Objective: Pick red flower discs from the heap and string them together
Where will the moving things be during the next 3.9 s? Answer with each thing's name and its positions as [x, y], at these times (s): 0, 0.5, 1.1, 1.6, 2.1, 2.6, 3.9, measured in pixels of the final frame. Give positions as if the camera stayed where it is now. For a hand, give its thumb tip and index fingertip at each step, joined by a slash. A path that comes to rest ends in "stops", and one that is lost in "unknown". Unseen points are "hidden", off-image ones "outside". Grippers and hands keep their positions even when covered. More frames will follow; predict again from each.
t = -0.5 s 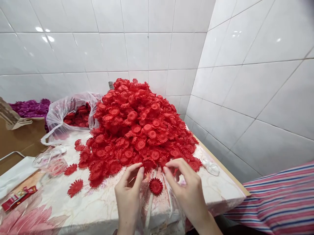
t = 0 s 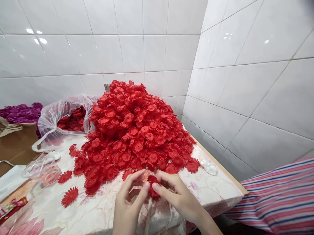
left hand: [149, 182]/[146, 175] [156, 182]/[157, 182] [107, 164]/[107, 160] [131, 169]/[129, 160] [130, 177]/[128, 173] [133, 179]/[137, 179] [128, 173]/[125, 171]
right hand: [152, 182]/[161, 192] [173, 160]/[187, 181] [178, 146]/[184, 157] [178, 150]/[184, 163] [178, 149]/[179, 141] [158, 176]/[157, 171] [169, 162]/[180, 179]

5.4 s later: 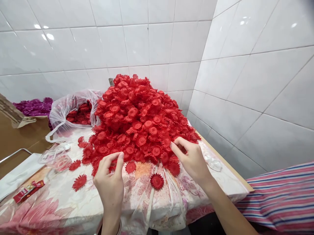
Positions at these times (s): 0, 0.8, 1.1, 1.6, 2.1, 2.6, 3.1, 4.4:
left hand: [123, 154]/[122, 155] [138, 160]/[140, 162] [94, 155]/[94, 155] [148, 173]/[149, 167] [163, 184]/[160, 179] [158, 182]/[155, 174] [158, 185]/[156, 178] [163, 193]/[158, 182]
right hand: [171, 144]/[178, 154] [162, 162]/[170, 174] [179, 141]/[186, 152] [184, 143]/[178, 135] [161, 179]/[161, 179] [161, 185]/[160, 182] [159, 189]/[159, 189] [157, 189]/[159, 195]

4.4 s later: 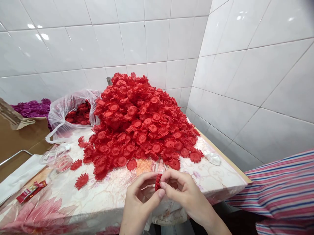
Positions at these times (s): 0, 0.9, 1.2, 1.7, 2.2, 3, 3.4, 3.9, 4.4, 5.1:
thick stack of red flower discs: [158, 182] [162, 177] [163, 190] [166, 185] [156, 176] [158, 179] [133, 169] [148, 177] [147, 174] [147, 174]
small bunch of red flower discs: hidden hidden hidden hidden hidden [173, 173] [191, 155] [170, 174] [167, 182] [166, 187]
left hand: [164, 187]/[159, 177] [161, 177]/[160, 180] [160, 187]/[161, 200] [156, 179]/[156, 195] [161, 183]/[156, 189] [152, 177]/[149, 197] [132, 169]/[126, 185] [142, 176]/[145, 171] [159, 186]/[163, 183] [163, 189]/[161, 188]
right hand: [158, 184]/[160, 189] [155, 184]/[165, 189] [165, 185]/[178, 202] [176, 163]/[185, 178] [158, 169]/[168, 186] [172, 165]/[183, 181] [191, 153]/[195, 169] [161, 178]/[182, 187] [156, 190]/[175, 197] [167, 188]/[169, 201]

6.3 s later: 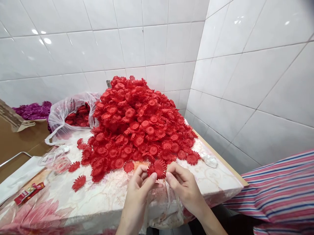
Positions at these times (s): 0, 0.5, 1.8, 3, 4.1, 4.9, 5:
small bunch of red flower discs: [158, 169] [168, 174] [164, 181] [170, 169] [171, 165] [168, 178] [170, 180]
left hand: [157, 172]/[152, 173] [154, 170]/[148, 176] [161, 176]/[163, 177] [168, 170]/[170, 170] [176, 160]/[170, 165] [184, 169]/[182, 167] [187, 172]/[184, 167]
right hand: [164, 173]/[169, 183] [163, 170]/[175, 188] [165, 175]/[165, 197] [172, 170]/[180, 185] [211, 146]/[214, 162] [183, 166]/[194, 182] [183, 169]/[193, 187]

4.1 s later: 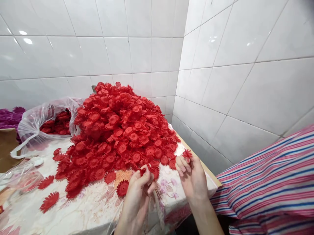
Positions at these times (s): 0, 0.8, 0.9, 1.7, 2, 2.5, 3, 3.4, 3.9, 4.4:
small bunch of red flower discs: [150, 173] [145, 187] [147, 189] [141, 191] [140, 197] [140, 196] [144, 202] [151, 194] [158, 185] [152, 179]
left hand: [154, 168]/[150, 173] [161, 177]/[160, 175] [163, 180]/[162, 174] [156, 184]/[155, 194] [154, 185]/[155, 179] [155, 186]/[159, 186] [164, 195]/[165, 195] [160, 184]/[164, 186] [172, 178]/[171, 185] [157, 177]/[154, 176]
right hand: [187, 152]/[190, 167] [161, 174]/[171, 189] [161, 176]/[170, 194] [154, 183]/[160, 189] [156, 180]/[171, 196] [158, 188]/[164, 202] [160, 191]/[167, 211] [164, 186]/[172, 206] [179, 175]/[179, 196] [174, 170]/[181, 185]

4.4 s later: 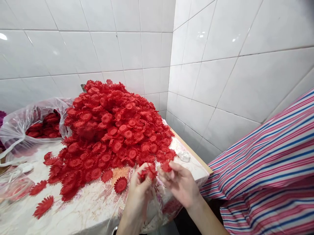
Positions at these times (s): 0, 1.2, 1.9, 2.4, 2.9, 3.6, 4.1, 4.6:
red flower disc: hidden [150, 186] outside outside [139, 197] [129, 182] hidden hidden
left hand: [153, 171]/[150, 170] [147, 166]/[150, 164] [120, 202]/[121, 194] [107, 223]/[109, 218] [135, 191]/[136, 189] [130, 183]/[134, 184] [83, 179]/[83, 180] [101, 185]/[104, 181]
right hand: [168, 162]/[176, 176] [153, 162]/[152, 168] [183, 198]/[180, 207] outside [132, 199]/[138, 202] [128, 181]/[140, 195] [149, 167]/[152, 174] [124, 180]/[125, 181]

